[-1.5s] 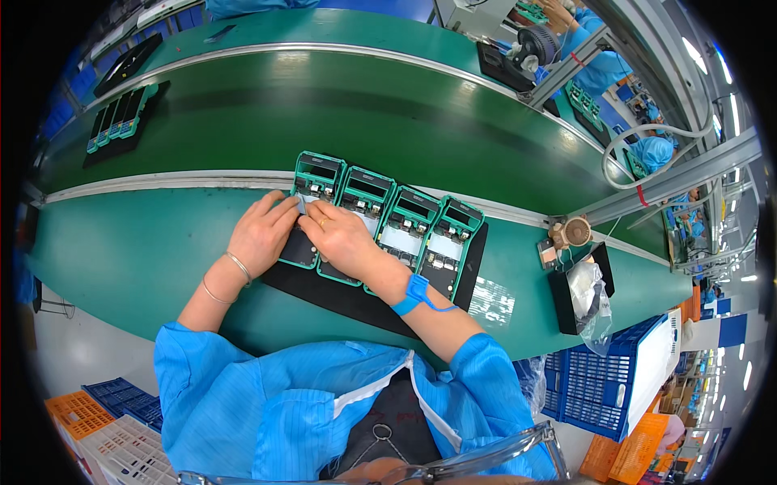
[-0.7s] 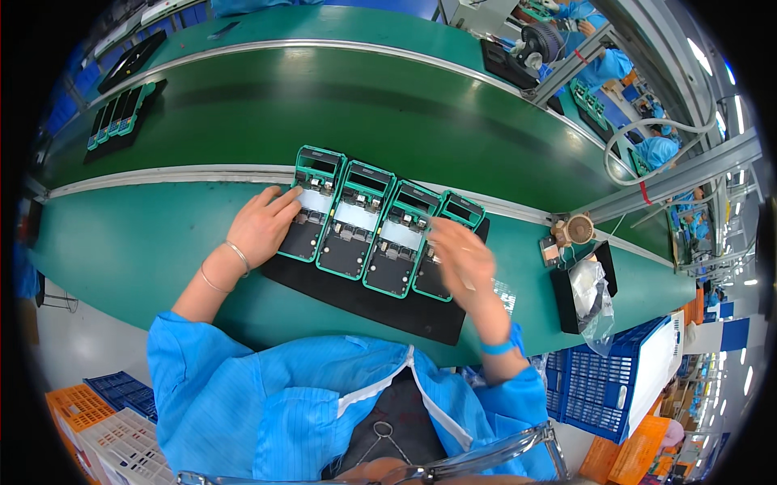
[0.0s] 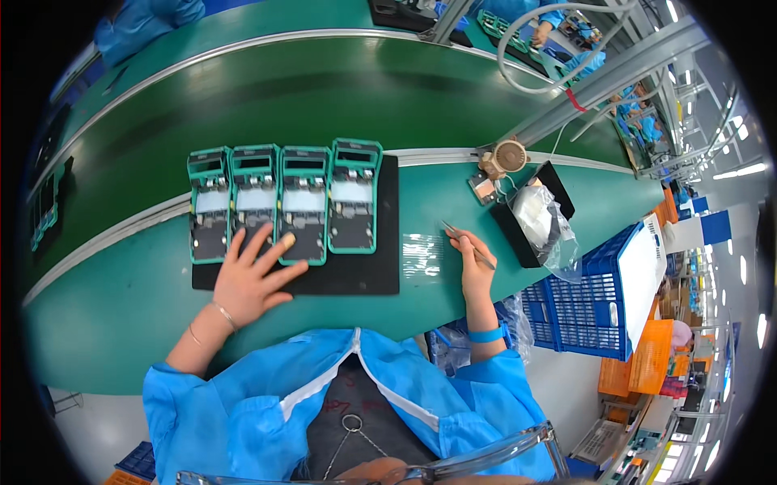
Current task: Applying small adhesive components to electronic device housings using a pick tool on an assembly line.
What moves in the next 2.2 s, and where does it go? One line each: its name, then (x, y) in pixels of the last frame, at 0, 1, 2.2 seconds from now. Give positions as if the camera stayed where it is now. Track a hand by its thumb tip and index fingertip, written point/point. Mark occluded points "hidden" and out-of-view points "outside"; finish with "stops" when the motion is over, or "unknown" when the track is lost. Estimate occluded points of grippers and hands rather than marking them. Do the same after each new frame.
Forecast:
black tray with four green device housings: (295, 221) (276, 57) (276, 57)
metal tweezers: (469, 246) (459, 186) (459, 183)
left hand: (283, 298)/(301, 262) (348, 254)/(363, 227) unknown
right hand: (461, 237)/(455, 229) (450, 180)/(443, 173) (451, 174)/(442, 168)

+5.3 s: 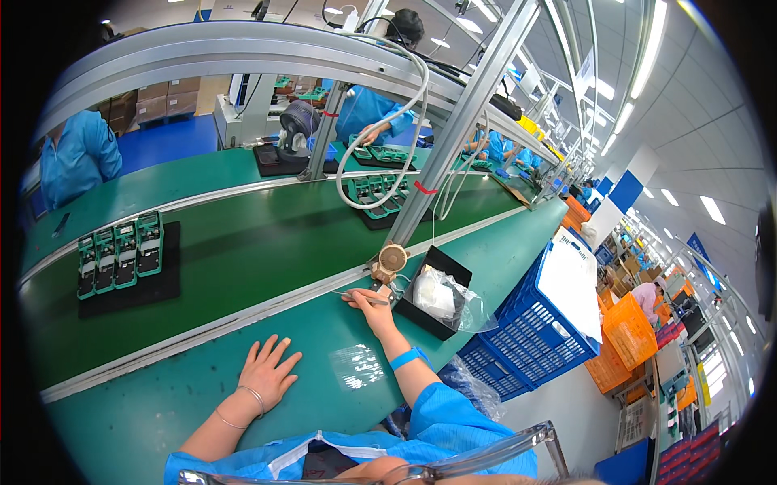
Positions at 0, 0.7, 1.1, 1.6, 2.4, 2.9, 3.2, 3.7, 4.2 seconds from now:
black tray with four green device housings: (382, 199) (382, 199) (382, 199) (382, 199) (382, 199) (382, 199) (374, 200) (348, 209) (244, 314)
metal tweezers: hidden (365, 298) (365, 298) (365, 298) (373, 304) (387, 318) stops

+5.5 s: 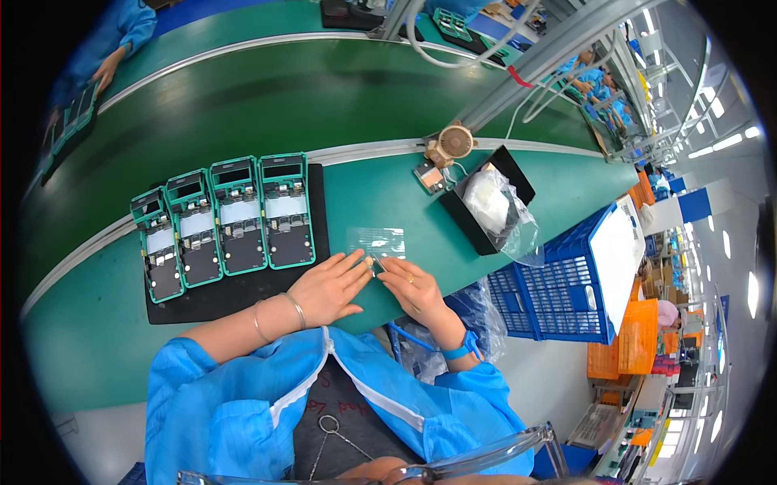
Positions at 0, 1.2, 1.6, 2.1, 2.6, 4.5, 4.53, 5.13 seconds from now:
metal tweezers: (386, 269) (295, 217) (296, 217) (395, 266) (391, 266) (377, 241) (391, 250) (401, 270)
left hand: (357, 311)/(369, 271) (281, 245)/(278, 218) (282, 243)/(280, 218) (341, 294)/(351, 263) (357, 309)/(373, 276) (247, 248)/(246, 228) (260, 254)/(260, 232) (362, 307)/(380, 280)
right hand: (387, 281)/(383, 271) (302, 233)/(292, 221) (306, 232)/(294, 223) (396, 278)/(392, 269) (393, 280)/(389, 270) (364, 246)/(359, 235) (376, 253)/(372, 243) (400, 283)/(398, 274)

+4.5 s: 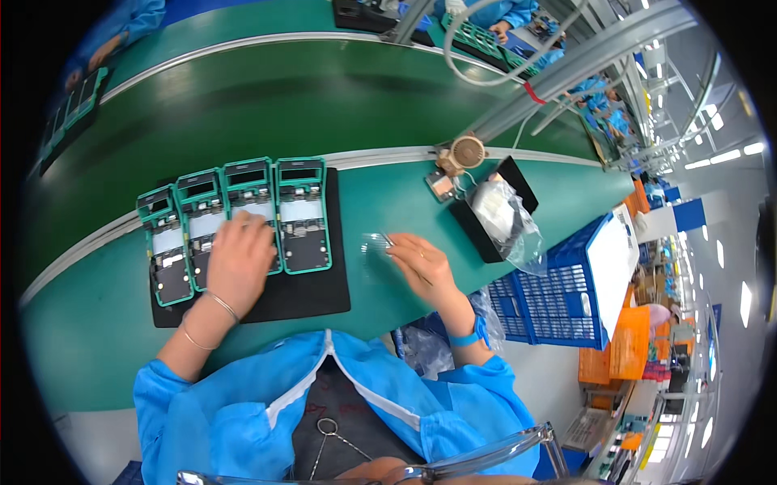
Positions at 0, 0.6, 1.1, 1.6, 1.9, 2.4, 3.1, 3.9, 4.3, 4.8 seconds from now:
metal tweezers: (406, 257) (412, 277) (317, 261) (216, 232) (215, 233) (214, 233) (423, 272) (411, 272) (271, 279) (176, 246)
left hand: (274, 256)/(275, 234) (372, 311)/(391, 285) (240, 260)/(240, 244) (202, 256)/(203, 234) (203, 256)/(204, 234) (202, 256)/(203, 235) (258, 270)/(262, 249) (371, 312)/(389, 287) (177, 262)/(175, 251) (167, 265)/(165, 248)
right hand: (391, 260)/(388, 250) (411, 289)/(410, 280) (311, 264)/(302, 251) (229, 253)/(214, 239) (229, 252)/(213, 239) (228, 253)/(212, 239) (416, 272)/(414, 263) (406, 278)/(405, 269) (261, 285)/(251, 275) (187, 262)/(174, 252)

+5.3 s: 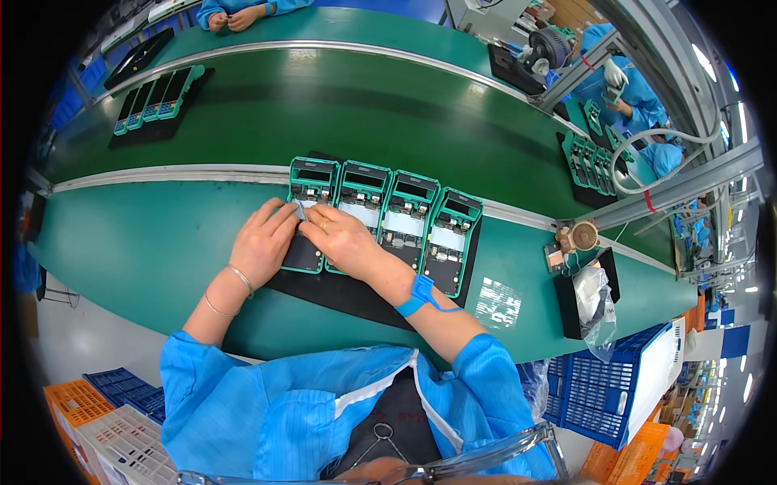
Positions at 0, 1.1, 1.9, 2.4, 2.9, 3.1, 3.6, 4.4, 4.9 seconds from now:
black tray with four green device housings: (376, 238) (379, 251) (392, 92) stops
black tray with four green device housings: (590, 167) (590, 167) (590, 167) (590, 167) (585, 167) (572, 162) (500, 173) (371, 244) (399, 245)
metal tweezers: (308, 221) (533, 304) (526, 308) (520, 302) (521, 306) (519, 304) (527, 308) (496, 347) (526, 320)
clear sheet of adhesive pieces: (498, 303) (498, 303) (498, 303) (498, 303) (498, 303) (498, 303) (498, 303) (490, 322) (516, 301)
left hand: (288, 232)/(295, 215) (370, 327)/(400, 306) (462, 159)/(465, 154) (523, 159)/(524, 161) (531, 158)/(528, 159) (516, 152)/(518, 151) (398, 179)/(403, 172) (258, 255)/(271, 239) (460, 345)/(485, 321)
right hand: (316, 239)/(304, 225) (533, 297)/(527, 288) (520, 300)/(514, 292) (515, 294)/(509, 284) (515, 298)/(509, 287) (512, 297)/(507, 286) (520, 299)/(514, 291) (489, 343)/(491, 335) (522, 314)/(525, 309)

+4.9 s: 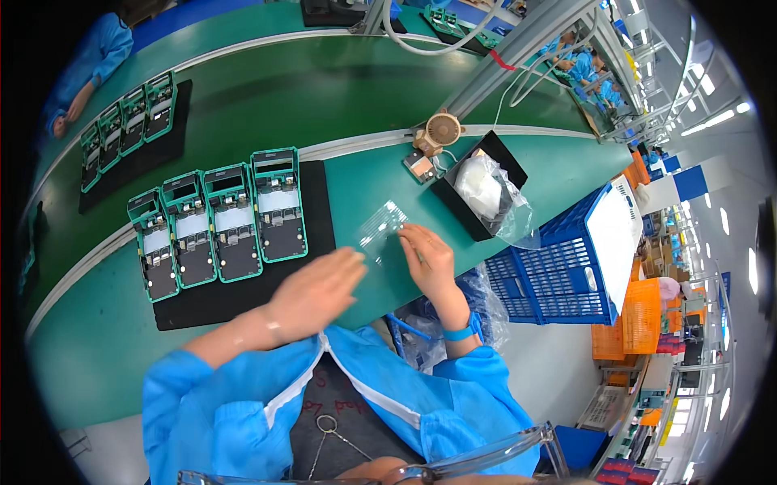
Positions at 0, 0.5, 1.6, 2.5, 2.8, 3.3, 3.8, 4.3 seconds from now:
metal tweezers: (410, 245) (411, 278) (341, 231) (284, 209) (284, 211) (408, 253) (402, 253) (307, 245)
left hand: (345, 303)/(355, 268) (357, 286)/(362, 255) (294, 250)/(294, 226) (270, 235)/(268, 214) (269, 233)/(270, 213) (330, 264)/(333, 241) (364, 287)/(378, 255) (237, 249)/(238, 232)
right hand: (403, 241)/(403, 234) (403, 277)/(400, 267) (336, 236)/(329, 225) (291, 225)/(282, 215) (290, 225)/(282, 216) (399, 254)/(396, 245) (397, 259)/(393, 250) (299, 247)/(289, 236)

